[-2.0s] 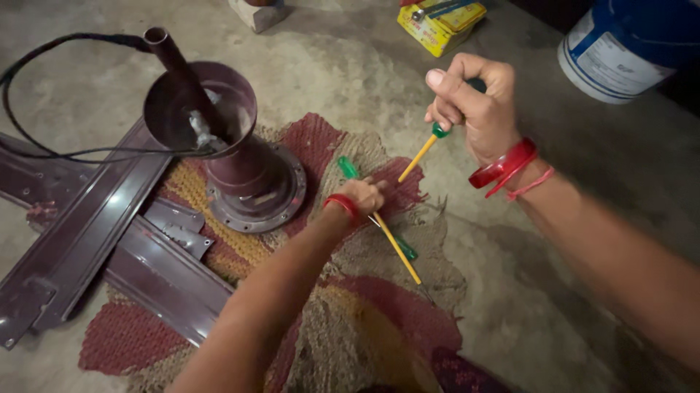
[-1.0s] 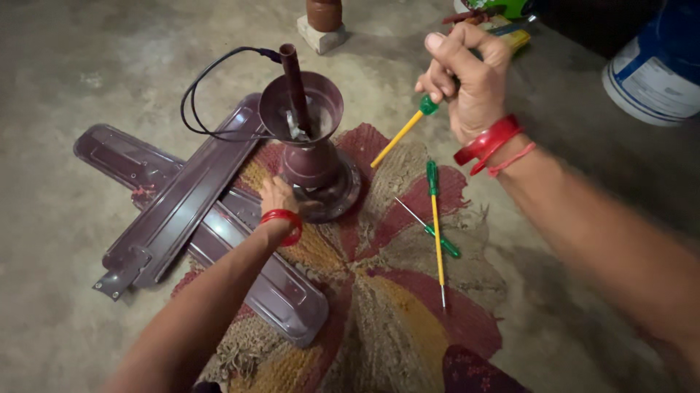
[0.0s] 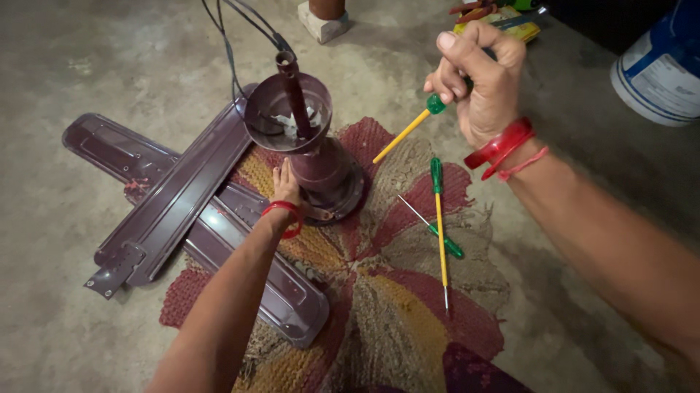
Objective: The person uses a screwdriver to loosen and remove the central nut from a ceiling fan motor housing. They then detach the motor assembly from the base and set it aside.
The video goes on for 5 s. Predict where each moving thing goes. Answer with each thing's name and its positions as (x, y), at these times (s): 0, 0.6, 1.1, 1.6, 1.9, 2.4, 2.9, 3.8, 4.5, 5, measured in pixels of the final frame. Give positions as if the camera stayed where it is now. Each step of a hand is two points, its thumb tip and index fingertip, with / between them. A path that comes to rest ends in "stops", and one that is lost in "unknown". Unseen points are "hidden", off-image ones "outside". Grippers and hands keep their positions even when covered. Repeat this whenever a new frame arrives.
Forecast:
green-handled screwdriver with thick yellow shaft: (428, 111) (411, 135) (413, 135) (412, 136) (412, 135) (409, 134) (410, 135) (408, 123) (385, 127) (404, 136)
right hand: (448, 37)/(466, 72) (421, 69)/(442, 98) (423, 70)/(445, 101) (423, 71)/(442, 99) (421, 71)/(442, 100) (416, 70)/(436, 101) (415, 72)/(436, 102) (420, 40)/(437, 81) (367, 79)/(396, 77) (402, 130)/(410, 104)

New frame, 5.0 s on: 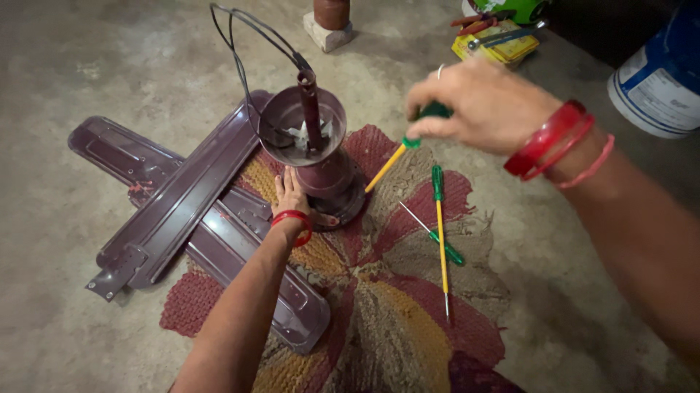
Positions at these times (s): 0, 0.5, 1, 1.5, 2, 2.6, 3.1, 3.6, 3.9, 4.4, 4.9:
green-handled screwdriver with thick yellow shaft: (406, 145) (448, 185) (436, 174) (410, 160) (402, 165) (406, 170) (404, 170) (407, 178) (406, 186) (413, 188) (406, 176)
maroon ceiling fan motor with downrod: (323, 172) (326, 171) (330, 169) (334, 170) (334, 171) (332, 172) (335, 175) (345, 176) (345, 180) (347, 177) (346, 172)
left hand: (332, 224)/(292, 166) (335, 224)/(293, 167) (337, 220)/(292, 163) (334, 224)/(289, 161) (330, 219)/(287, 161) (329, 218)/(287, 160) (332, 221)/(289, 164) (329, 220)/(294, 159) (328, 220)/(293, 157) (324, 212)/(295, 159) (305, 190)/(297, 154)
right hand: (404, 139)/(412, 115) (470, 199)/(462, 177) (468, 173)/(449, 156) (447, 163)/(422, 141) (443, 172)/(418, 151) (449, 179)/(419, 154) (439, 181)/(429, 159) (443, 181)/(424, 162) (441, 185)/(412, 168) (417, 193)/(428, 190) (417, 184)/(434, 163)

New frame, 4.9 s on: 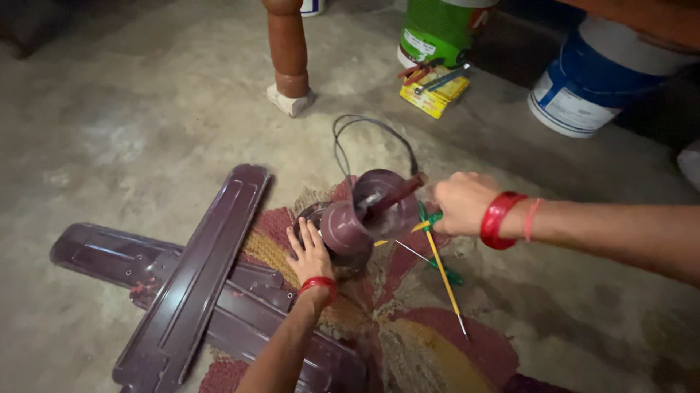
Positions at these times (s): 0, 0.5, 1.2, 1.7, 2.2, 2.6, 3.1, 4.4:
green-handled screwdriver with thick yellow shaft: (424, 224) (432, 228) (426, 227) (439, 234) (443, 227) (435, 227) (429, 224) (435, 225)
left hand: (318, 248)/(307, 218) (325, 255)/(301, 216) (348, 271)/(307, 220) (335, 264)/(307, 223) (318, 249)/(309, 220) (318, 252)/(305, 221) (347, 268)/(307, 221) (327, 255)/(310, 225)
right hand: (437, 229)/(445, 209) (455, 227)/(452, 213) (450, 227)/(448, 218) (452, 245)/(469, 234) (461, 228)/(474, 218) (463, 223)/(447, 206) (455, 223)/(451, 212) (463, 221)/(441, 209)

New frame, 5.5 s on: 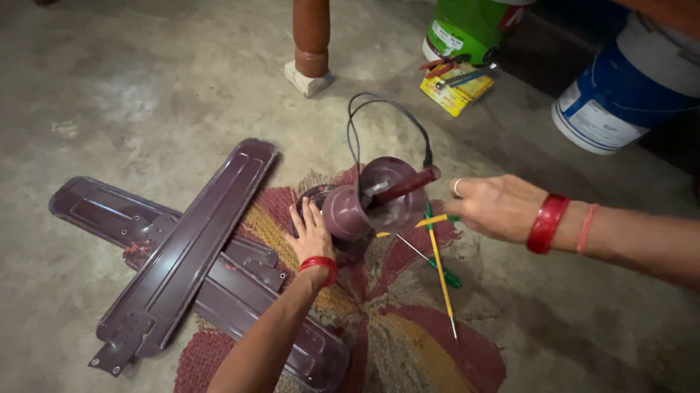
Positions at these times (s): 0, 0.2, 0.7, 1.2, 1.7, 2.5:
left hand: (320, 235)/(311, 204) (323, 234)/(308, 200) (350, 257)/(311, 200) (319, 228)/(311, 197) (326, 241)/(305, 201) (345, 254)/(311, 199)
right hand: (471, 219)/(450, 210) (473, 220)/(440, 210) (456, 220)/(447, 213) (453, 217)/(461, 228) (484, 217)/(457, 206) (460, 228)/(468, 221)

